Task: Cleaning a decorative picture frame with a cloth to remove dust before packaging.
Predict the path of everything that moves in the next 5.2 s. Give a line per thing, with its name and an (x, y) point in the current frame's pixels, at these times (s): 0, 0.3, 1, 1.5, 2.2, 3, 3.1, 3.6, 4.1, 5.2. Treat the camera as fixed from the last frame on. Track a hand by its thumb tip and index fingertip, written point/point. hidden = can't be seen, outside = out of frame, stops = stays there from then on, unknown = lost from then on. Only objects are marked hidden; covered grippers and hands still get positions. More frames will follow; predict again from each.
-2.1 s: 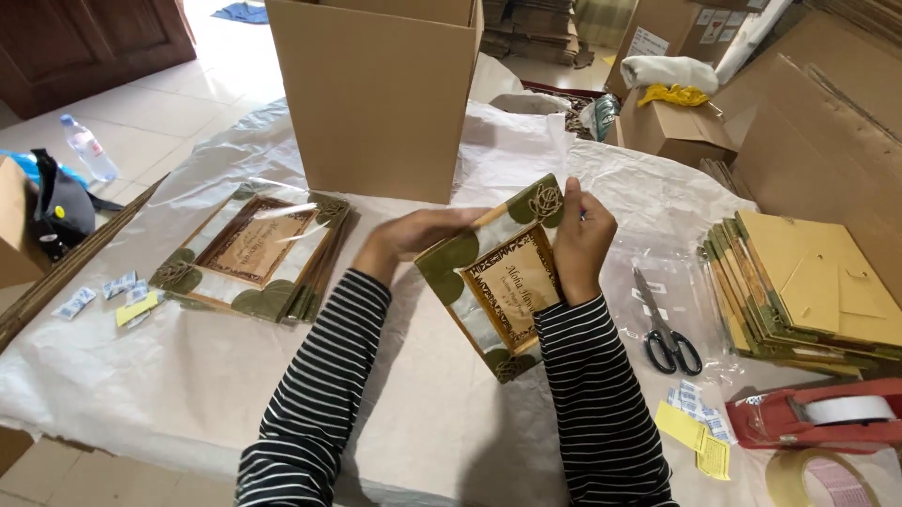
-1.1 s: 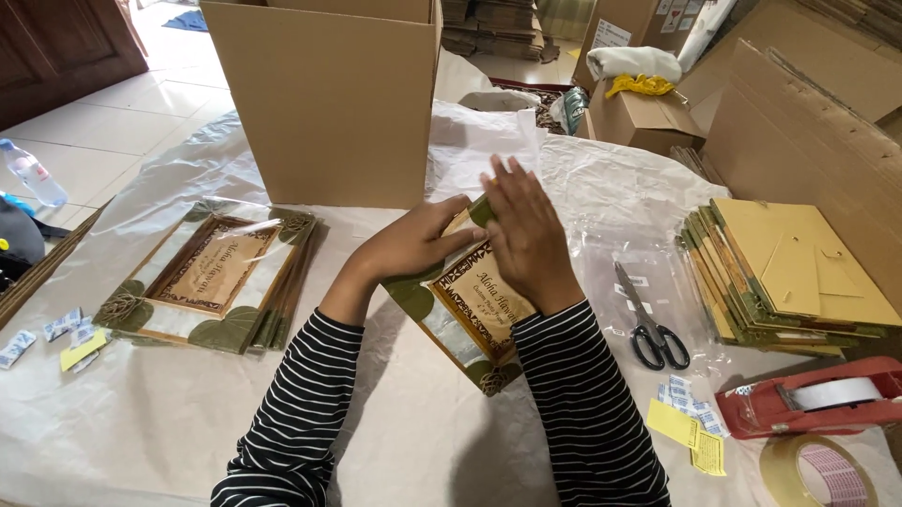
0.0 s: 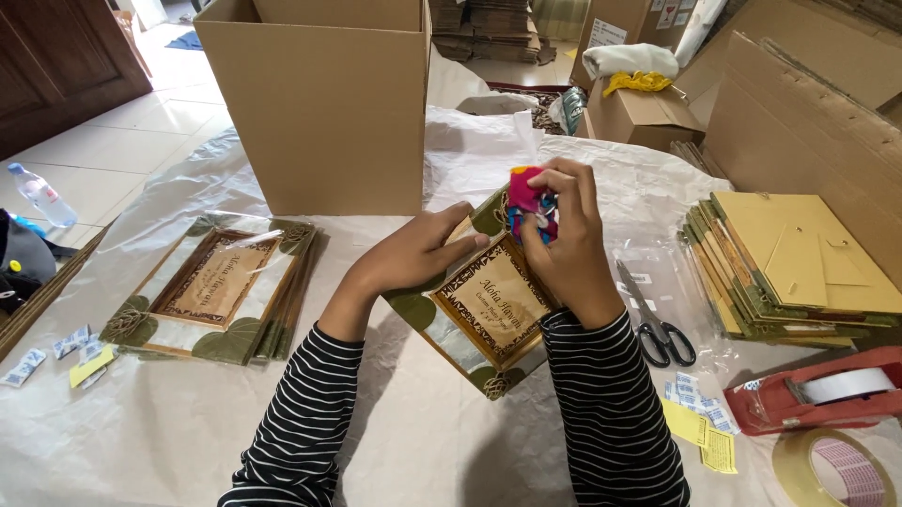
pink multicolored cloth: (531, 204) (497, 225) (517, 234) (536, 202) (454, 267) (465, 300) (488, 268) (453, 292) (484, 308) (475, 334)
left hand: (486, 241)/(469, 238) (489, 219)/(490, 230) (480, 215)/(499, 229) (478, 215)/(499, 221) (450, 194)/(477, 217) (471, 229)/(478, 226) (477, 234)/(478, 229) (468, 226)/(460, 230) (471, 227)/(460, 232) (464, 228)/(452, 231)
right hand: (535, 212)/(534, 182) (487, 242)/(476, 216) (527, 241)/(517, 235) (559, 200)/(544, 198) (457, 262)/(445, 258) (476, 303)/(465, 295) (496, 270)/(493, 256) (444, 303)/(442, 288) (488, 297)/(486, 296) (485, 317)/(481, 325)

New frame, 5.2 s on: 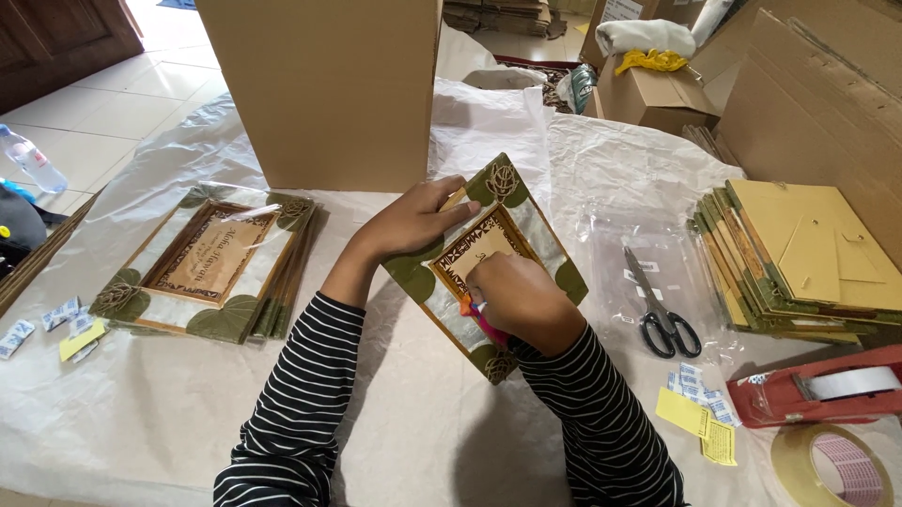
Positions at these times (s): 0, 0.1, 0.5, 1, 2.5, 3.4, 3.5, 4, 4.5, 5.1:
green leaf-decorated picture frame: (485, 270) (485, 270) (487, 270) (486, 268) (449, 189) (477, 232) (482, 238) (489, 246) (479, 226) (467, 188)
pink multicolored cloth: (482, 320) (485, 324) (451, 309) (486, 323) (587, 198) (538, 193) (537, 193) (514, 204) (519, 222) (519, 255)
left hand: (478, 209)/(463, 211) (480, 208)/(466, 211) (484, 209)/(472, 212) (472, 203)/(479, 203) (373, 126)/(386, 120) (449, 172)/(461, 158) (455, 178)/(467, 164) (468, 184)/(477, 173) (450, 176)/(457, 159) (418, 145)/(420, 134)
right hand: (493, 302)/(489, 310) (491, 300)/(489, 303) (451, 302)/(448, 300) (496, 304)/(497, 307) (599, 195)/(603, 183) (550, 190)/(546, 181) (549, 187)/(544, 177) (522, 208)/(513, 198) (519, 220)/(519, 217) (528, 246)/(522, 240)

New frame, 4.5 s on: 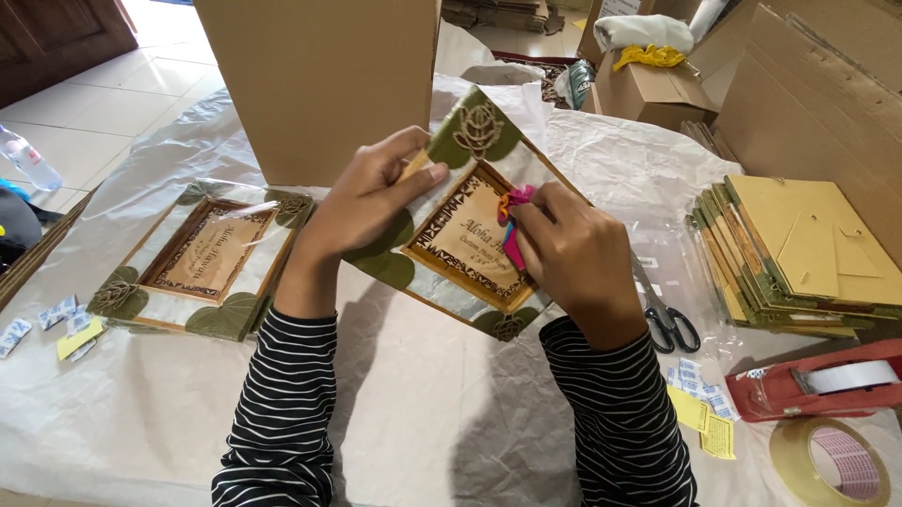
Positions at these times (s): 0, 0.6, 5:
green leaf-decorated picture frame: (476, 225) (464, 188) (512, 200)
pink multicolored cloth: (516, 221) (517, 254) (483, 260)
left hand: (447, 175)/(454, 158) (414, 144)/(417, 133) (465, 153)/(464, 145)
right hand: (516, 219)/(516, 216) (525, 245)/(519, 239) (475, 251)/(472, 247)

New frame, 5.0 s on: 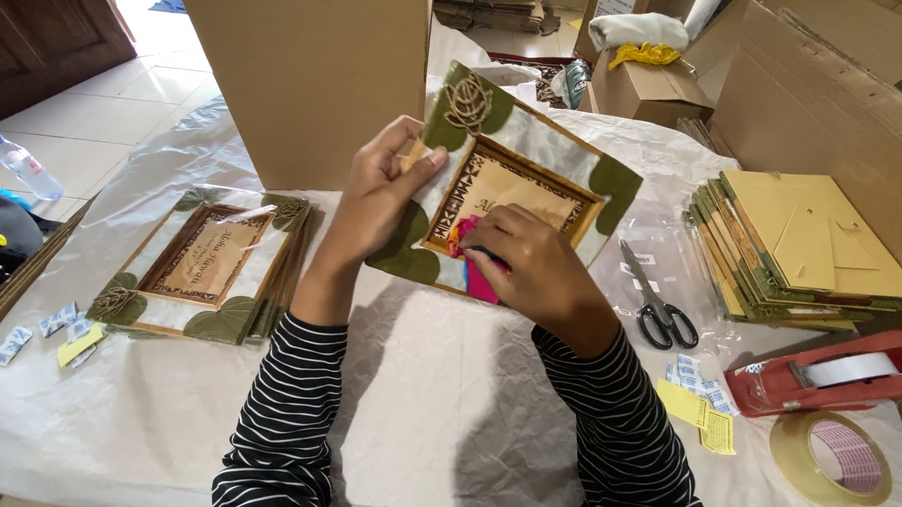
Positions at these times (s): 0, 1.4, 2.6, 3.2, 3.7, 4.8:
green leaf-decorated picture frame: (502, 199) (473, 179) (516, 213) (503, 201) (482, 185) (505, 186)
pink multicolored cloth: (475, 259) (543, 210) (492, 238) (495, 236) (522, 245) (546, 258)
left hand: (453, 153)/(453, 146) (405, 136)/(406, 127) (474, 168)/(473, 160) (458, 155)/(458, 145) (427, 141)/(427, 130) (441, 144)/(442, 134)
right hand: (466, 251)/(463, 246) (547, 202)/(545, 198) (496, 232)/(492, 228) (501, 233)/(497, 227) (527, 238)/(520, 233) (555, 253)/(551, 247)

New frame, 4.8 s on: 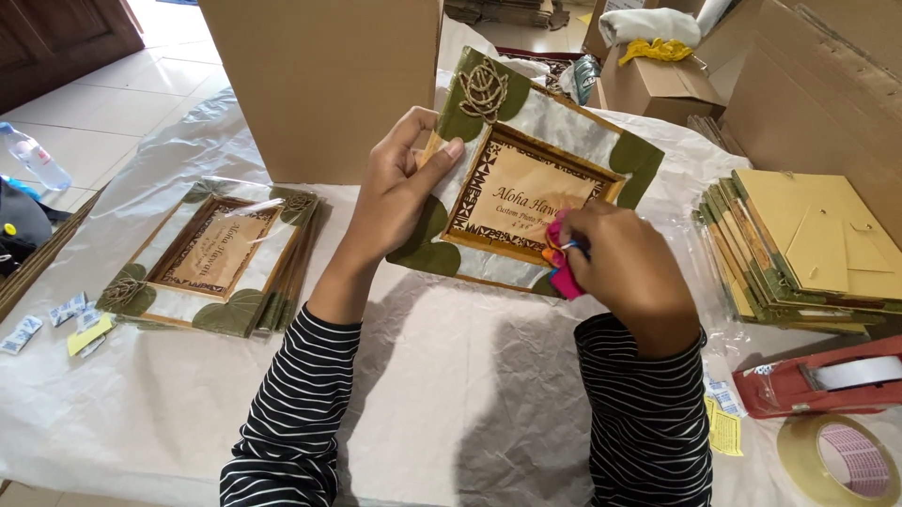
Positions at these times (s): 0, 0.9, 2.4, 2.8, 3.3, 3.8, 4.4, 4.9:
green leaf-decorated picture frame: (523, 183) (526, 221) (503, 165) (504, 179) (520, 222) (529, 202) (502, 170) (490, 178)
pink multicolored cloth: (561, 256) (517, 215) (546, 213) (551, 184) (516, 208) (470, 234) (539, 238) (644, 153)
left hand: (459, 140)/(460, 129) (489, 179)/(489, 168) (435, 131)/(434, 114) (452, 145)/(450, 131) (494, 180)/(492, 165) (481, 159)/(485, 146) (427, 127)/(422, 117) (419, 133)/(412, 123)
right hand: (570, 252)/(566, 245) (500, 218)/(506, 203) (562, 234)/(553, 228) (564, 189)/(555, 186) (518, 197)/(512, 197) (468, 255)/(466, 255) (547, 257)/(529, 234) (645, 146)/(655, 116)

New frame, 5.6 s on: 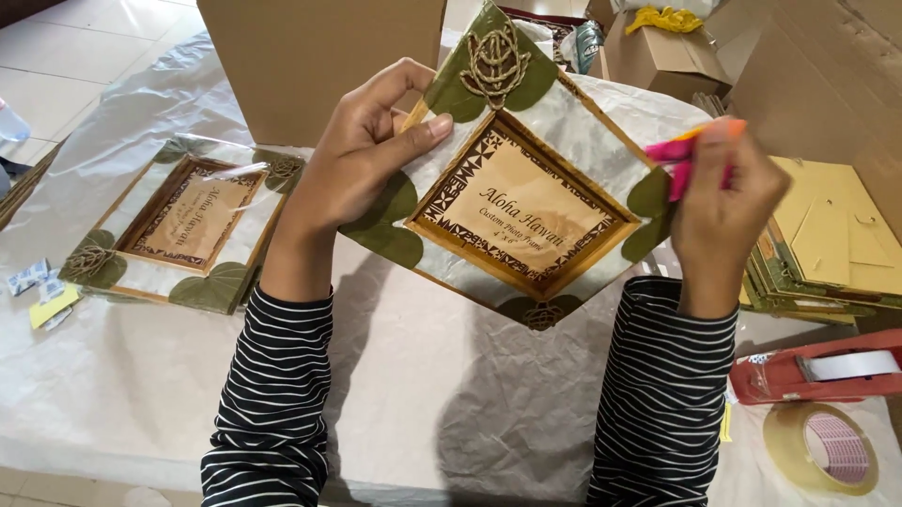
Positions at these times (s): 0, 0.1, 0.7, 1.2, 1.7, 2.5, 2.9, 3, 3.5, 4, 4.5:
green leaf-decorated picture frame: (510, 187) (511, 187) (521, 231) (523, 275) (529, 281) (533, 277) (520, 267) (520, 270) (509, 267) stops
pink multicolored cloth: (691, 158) (657, 179) (615, 195) (608, 198) (625, 191) (633, 182) (647, 173) (640, 180) (591, 197) (591, 200) (563, 213)
left hand: (451, 122)/(453, 107) (452, 125)/(452, 112) (493, 172)/(492, 161) (521, 227)/(534, 206) (534, 238)/(540, 218) (485, 263)/(498, 224) (482, 239)/(495, 209) (484, 236)/(497, 211) (472, 244)/(482, 212) (463, 247)/(480, 212) (476, 241)/(483, 214)
right hand: (710, 127)/(673, 164) (658, 143)/(651, 189) (603, 161)/(610, 219) (608, 166)/(588, 207) (655, 156)/(619, 195) (633, 141)/(615, 190) (648, 128)/(630, 193) (637, 132)/(626, 201) (570, 166)/(589, 215) (571, 174)/(590, 205) (541, 189)/(569, 222)

